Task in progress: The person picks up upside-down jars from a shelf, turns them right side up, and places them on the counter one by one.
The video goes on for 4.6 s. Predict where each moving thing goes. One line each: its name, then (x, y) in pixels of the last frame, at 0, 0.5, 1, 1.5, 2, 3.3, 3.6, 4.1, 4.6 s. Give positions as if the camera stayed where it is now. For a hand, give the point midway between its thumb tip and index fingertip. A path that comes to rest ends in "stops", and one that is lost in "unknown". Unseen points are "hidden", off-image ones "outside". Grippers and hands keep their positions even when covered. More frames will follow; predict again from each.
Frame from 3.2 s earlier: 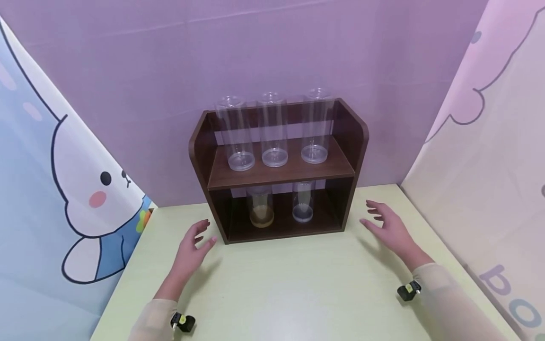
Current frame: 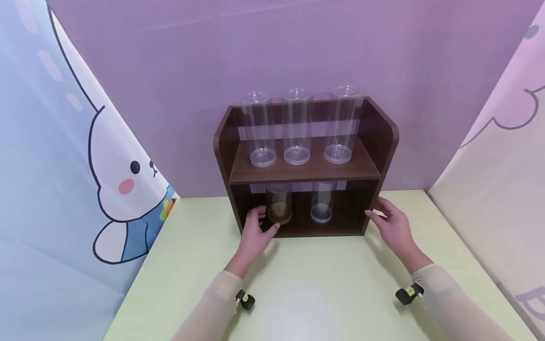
clear jar with tan lid: (278, 203) (278, 203) (279, 203) (281, 204) (285, 211) (294, 235) (294, 236) (297, 237) (305, 244)
left hand: (270, 216) (274, 207) (277, 202) (278, 204) (283, 213) (292, 239) (292, 241) (294, 241) (302, 248)
right hand: (367, 204) (366, 205) (366, 205) (367, 205) (367, 206) (367, 206) (367, 206) (375, 213) (343, 225)

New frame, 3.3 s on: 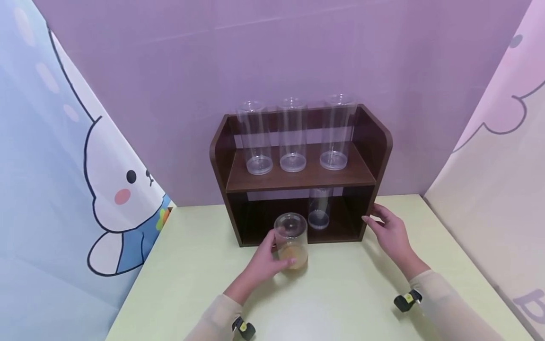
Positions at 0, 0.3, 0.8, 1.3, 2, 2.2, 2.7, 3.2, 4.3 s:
clear jar with tan lid: (291, 242) (292, 243) (294, 244) (303, 250) (314, 255) (314, 256) (314, 255) (314, 246) (307, 242)
left hand: (289, 246) (290, 247) (291, 247) (300, 255) (310, 257) (312, 257) (309, 255) (302, 257) (287, 246)
right hand: (363, 211) (363, 211) (372, 218) (340, 231) (311, 242) (310, 243) (313, 242) (321, 232) (330, 238)

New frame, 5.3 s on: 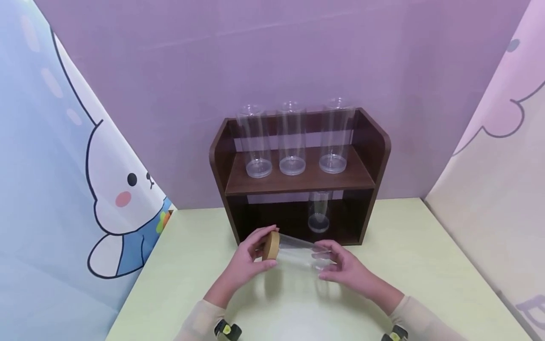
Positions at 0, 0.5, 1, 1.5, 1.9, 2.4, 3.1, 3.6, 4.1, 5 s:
clear jar with tan lid: (297, 252) (279, 260) (256, 259) (249, 254) stops
left hand: (275, 244) (266, 245) (255, 245) (254, 243) (255, 243) (251, 238) (219, 212) (225, 201) stops
right hand: (316, 261) (317, 260) (321, 259) (322, 259) (322, 262) (322, 264) (323, 267) (323, 265) (324, 251) (327, 218)

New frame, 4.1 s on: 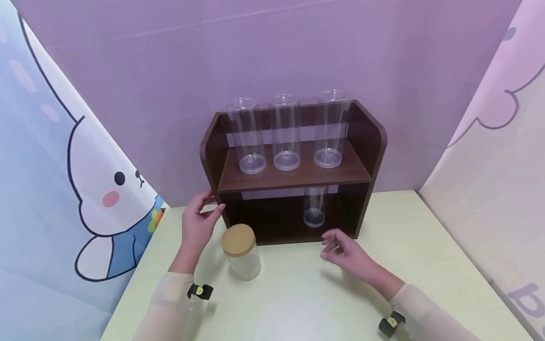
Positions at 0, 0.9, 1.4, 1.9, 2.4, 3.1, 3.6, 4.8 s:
clear jar with translucent lid: (315, 205) (315, 205) (315, 205) (316, 205) (316, 205) (316, 205) (315, 211) (316, 234)
right hand: (320, 248) (323, 214) (318, 207) (315, 205) (312, 206) (312, 207) (311, 217) (311, 239)

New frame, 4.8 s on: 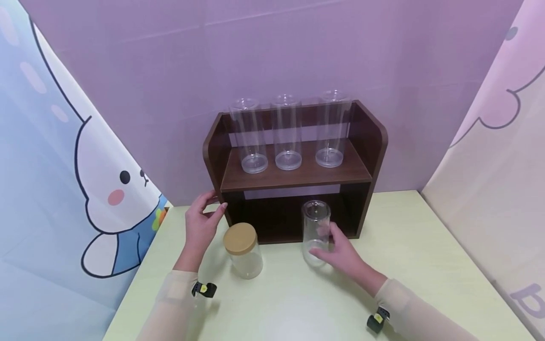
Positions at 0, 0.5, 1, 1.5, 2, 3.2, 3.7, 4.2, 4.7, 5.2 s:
clear jar with translucent lid: (317, 233) (317, 239) (316, 239) (313, 242) (306, 246) (297, 252) (295, 252) (292, 249) (295, 247) (305, 248)
left hand: (221, 198) (220, 199) (212, 200) (233, 218) (273, 232) (297, 237) (295, 239) (284, 240) (280, 247) (282, 250)
right hand: (312, 238) (314, 246) (313, 247) (309, 250) (303, 254) (293, 261) (294, 262) (299, 256) (309, 251) (315, 249)

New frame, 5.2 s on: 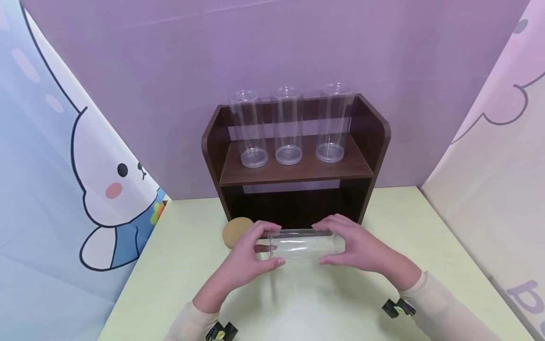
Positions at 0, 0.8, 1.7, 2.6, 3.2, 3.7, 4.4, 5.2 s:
clear jar with translucent lid: (305, 244) (306, 231) (307, 232) (313, 237) (317, 241) (315, 248) (303, 248) (281, 244)
left hand: (282, 246) (277, 238) (278, 242) (294, 255) (302, 262) (296, 258) (255, 235) (232, 223)
right hand: (315, 245) (339, 219) (336, 220) (332, 211) (325, 216) (318, 222) (296, 227) (269, 228)

